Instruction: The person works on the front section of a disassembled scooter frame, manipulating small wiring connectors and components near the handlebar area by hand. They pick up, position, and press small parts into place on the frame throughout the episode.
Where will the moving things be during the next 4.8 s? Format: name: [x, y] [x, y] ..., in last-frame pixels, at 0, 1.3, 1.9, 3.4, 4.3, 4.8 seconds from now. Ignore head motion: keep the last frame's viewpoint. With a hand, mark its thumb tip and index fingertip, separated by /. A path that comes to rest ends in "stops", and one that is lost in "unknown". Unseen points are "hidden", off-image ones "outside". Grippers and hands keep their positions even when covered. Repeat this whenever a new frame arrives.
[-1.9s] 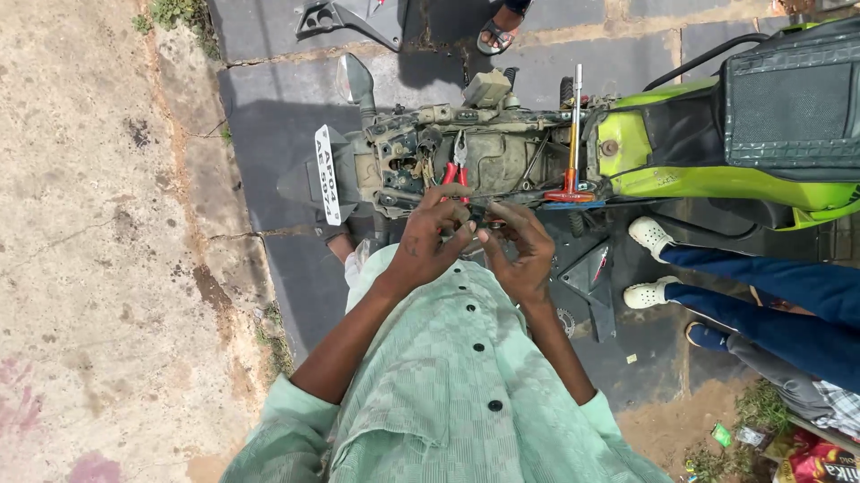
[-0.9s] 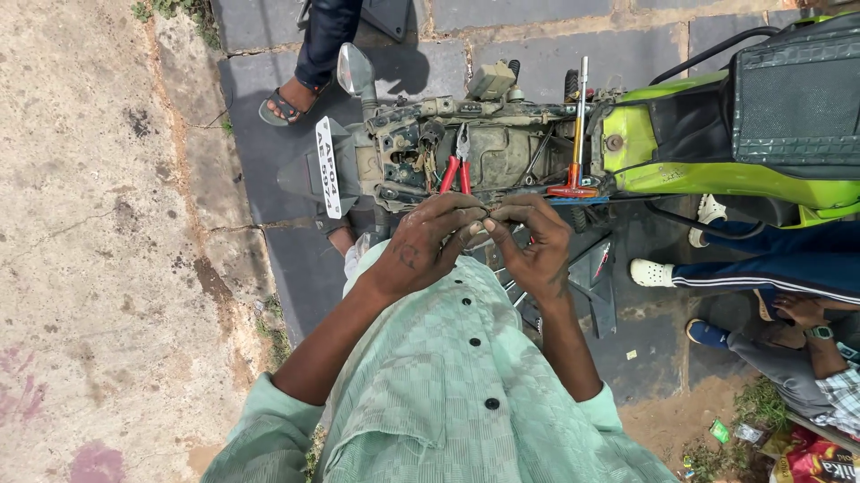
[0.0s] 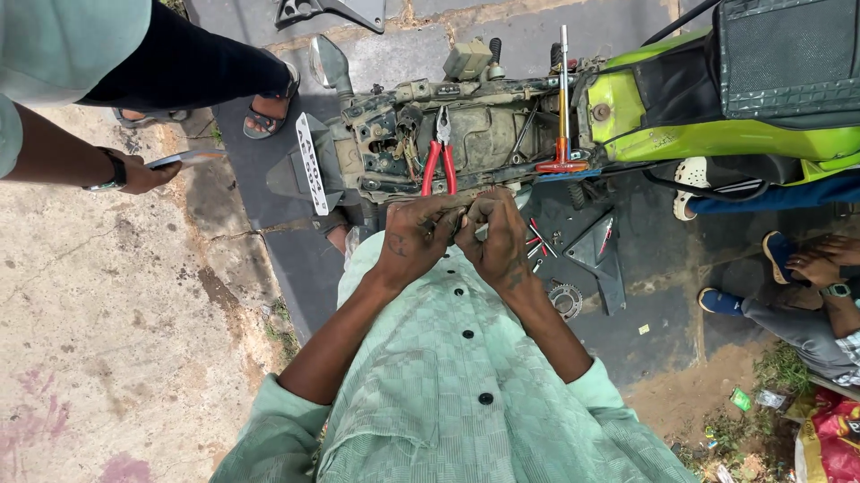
black electrical tape roll: [461, 216] [472, 216] [476, 233] [430, 243] [409, 214] [426, 213]
left hand: [455, 214]/[464, 198] [468, 203]/[474, 188] [480, 220]/[488, 204] [433, 229]/[439, 216] [399, 198]/[416, 207] [441, 220]/[415, 221]
right hand: [460, 216]/[477, 210] [494, 213]/[502, 182] [491, 229]/[495, 213] [448, 241]/[459, 237] [465, 220]/[470, 213] [491, 201]/[496, 200]

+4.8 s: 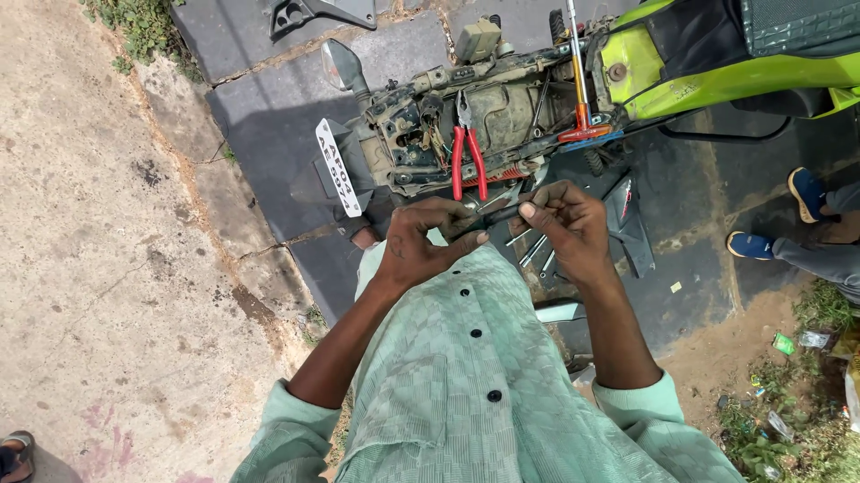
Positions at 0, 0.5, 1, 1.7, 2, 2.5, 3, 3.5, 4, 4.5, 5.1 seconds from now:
black electrical tape roll: [465, 229] [480, 224] [495, 224] [503, 234] [506, 228] [502, 233] [505, 242] [505, 248] hidden hidden [614, 329]
left hand: [482, 235]/[456, 239] [479, 221]/[456, 242] [488, 236]/[490, 192] [494, 250]/[501, 193] [506, 252]/[508, 186] [492, 246]/[494, 207] [507, 256]/[496, 236] [509, 279]/[492, 250] [538, 300]/[496, 299] [561, 307]/[543, 322] [592, 332]/[595, 357]
right hand: [528, 210]/[532, 208] [532, 207]/[535, 203] [515, 212]/[515, 207] [503, 262]/[495, 206] [506, 235]/[500, 212] [503, 246]/[502, 239] [517, 252]/[512, 246] [519, 268]/[516, 259] [538, 293]/[539, 289] [565, 299]/[560, 306] [639, 326]/[620, 349]

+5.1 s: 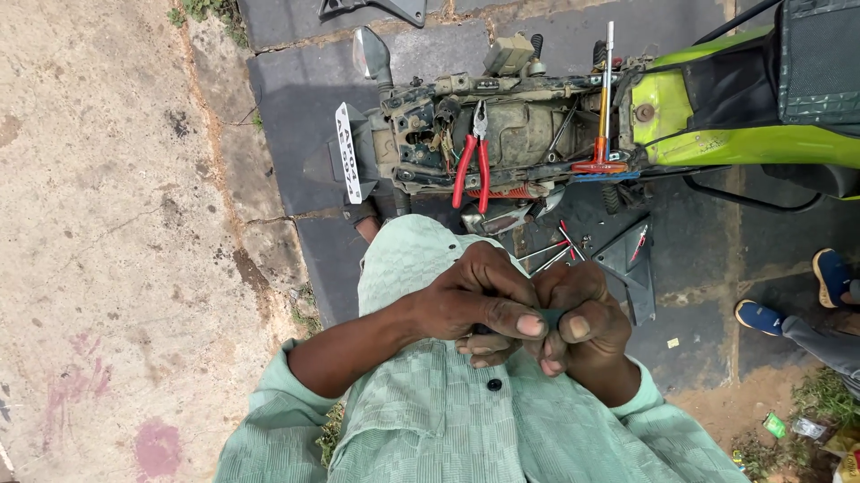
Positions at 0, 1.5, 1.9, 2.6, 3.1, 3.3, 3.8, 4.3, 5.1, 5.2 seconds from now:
black electrical tape roll: [554, 321] [556, 180] [546, 191] [491, 158] [491, 159] [524, 170] [516, 178] [533, 161] [505, 160] [506, 159]
left hand: [528, 315]/[527, 342] [503, 140]/[498, 112] [491, 141]/[496, 131] [470, 174]/[471, 166] [476, 169]/[480, 174] [470, 164]/[472, 171] [484, 171]/[483, 179] [509, 179]/[509, 184] [506, 165]/[505, 176] [506, 162]/[502, 178]
right hand: [580, 323]/[559, 346] [568, 169]/[557, 157] [549, 184]/[545, 168] [488, 176]/[486, 142] [497, 174]/[497, 140] [513, 168]/[520, 138] [503, 174]/[505, 155] [524, 154]/[533, 138] [503, 146]/[508, 136] [502, 146]/[509, 135]

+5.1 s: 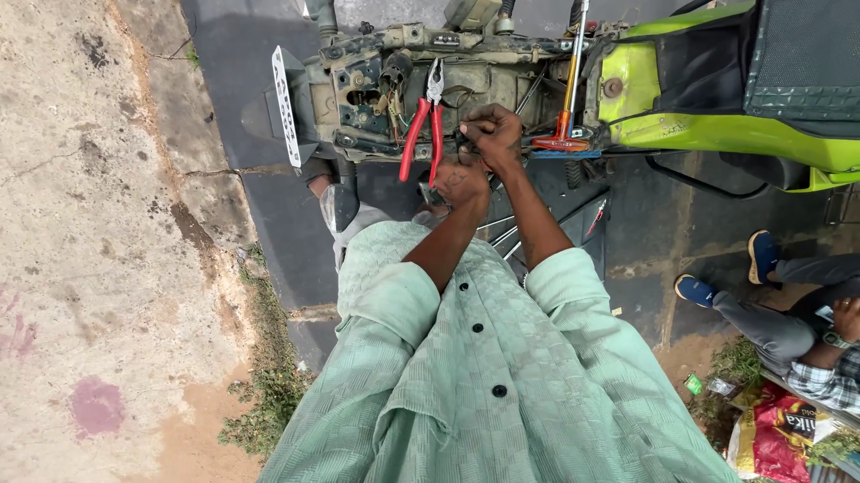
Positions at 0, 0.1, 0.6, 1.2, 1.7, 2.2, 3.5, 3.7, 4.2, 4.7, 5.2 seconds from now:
black electrical tape roll: [465, 142] [466, 142] [470, 146] [466, 117] hidden hidden [433, 135] [439, 137] [443, 143] [443, 134] [437, 131]
red-handled pliers: [427, 115] [427, 115] [427, 115] [427, 115] [457, 111] [474, 115] [496, 88] stops
bundle of thin wires: [394, 107] [394, 107] [394, 107] [394, 107] [394, 107] [418, 108] [405, 116] [418, 117] [442, 128] [434, 126] [433, 116]
left hand: [466, 148]/[465, 160] [466, 145]/[461, 161] [465, 145]/[464, 162] [452, 171]/[447, 165] [431, 96]/[432, 85] [412, 98]/[410, 86] [407, 129]/[416, 112] [421, 117]/[429, 104] [445, 117]/[449, 107] [427, 105]/[425, 105] [449, 97]/[442, 84]
right hand: [464, 126]/[471, 116] [464, 126]/[472, 115] [467, 124]/[474, 114] [452, 116]/[450, 97] [433, 146]/[474, 103] [467, 125]/[486, 112] [422, 141]/[428, 129] [426, 141]/[431, 131] [431, 147]/[433, 138] stops

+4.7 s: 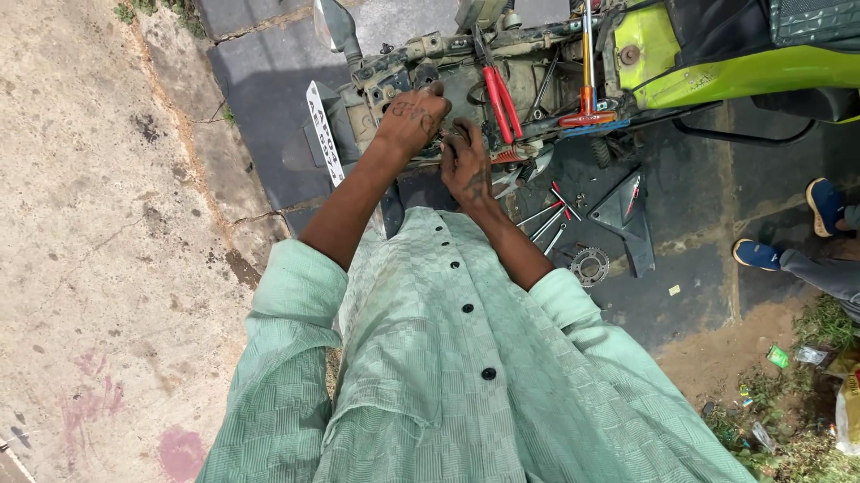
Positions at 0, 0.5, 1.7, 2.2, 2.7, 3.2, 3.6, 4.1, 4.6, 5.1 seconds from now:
left hand: [435, 114]/[432, 114] [453, 102]/[444, 92] [436, 116]/[429, 122] [431, 124]/[427, 125] [433, 126]/[430, 125] [431, 129]/[428, 131] [438, 141]/[428, 133] [442, 142]/[431, 135] [438, 140]/[434, 129] [427, 122]/[432, 125]
right hand: [446, 147]/[447, 138] [443, 153]/[444, 137] [445, 152]/[445, 142] [445, 142]/[446, 134] [441, 142]/[444, 136] [446, 141]/[451, 126] [444, 144]/[455, 123] [445, 146]/[459, 128] [439, 155]/[448, 141] [459, 152]/[460, 143]

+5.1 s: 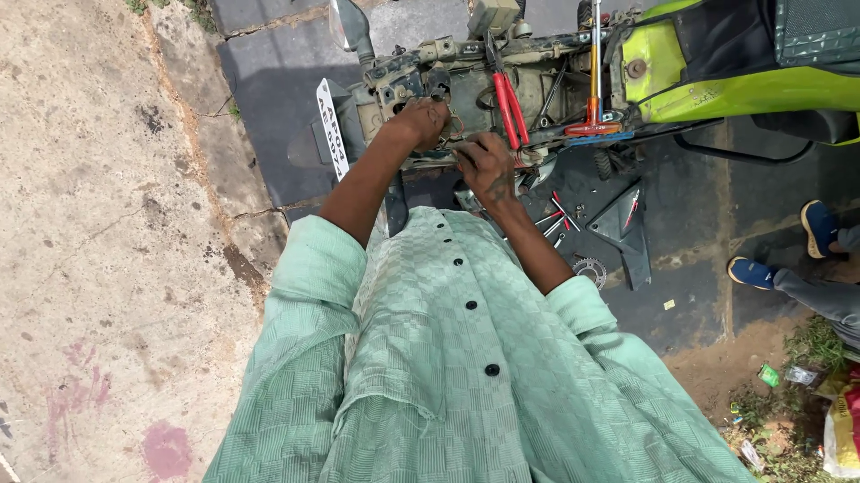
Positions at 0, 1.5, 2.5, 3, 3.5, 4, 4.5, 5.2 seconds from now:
black electrical tape roll: [465, 150] [461, 138] [455, 132] [460, 132] [455, 133] [453, 132] [463, 136] [450, 126]
bundle of thin wires: [450, 129] [451, 122] [452, 116] [447, 118] [447, 117] [450, 113] [454, 117] [448, 111]
left hand: [428, 124]/[432, 127] [444, 134]/[442, 129] [440, 139]/[442, 125] [435, 132]/[441, 123] [437, 130]/[454, 116] [434, 118]/[455, 113] [433, 122]/[459, 113] [434, 135]/[454, 111]

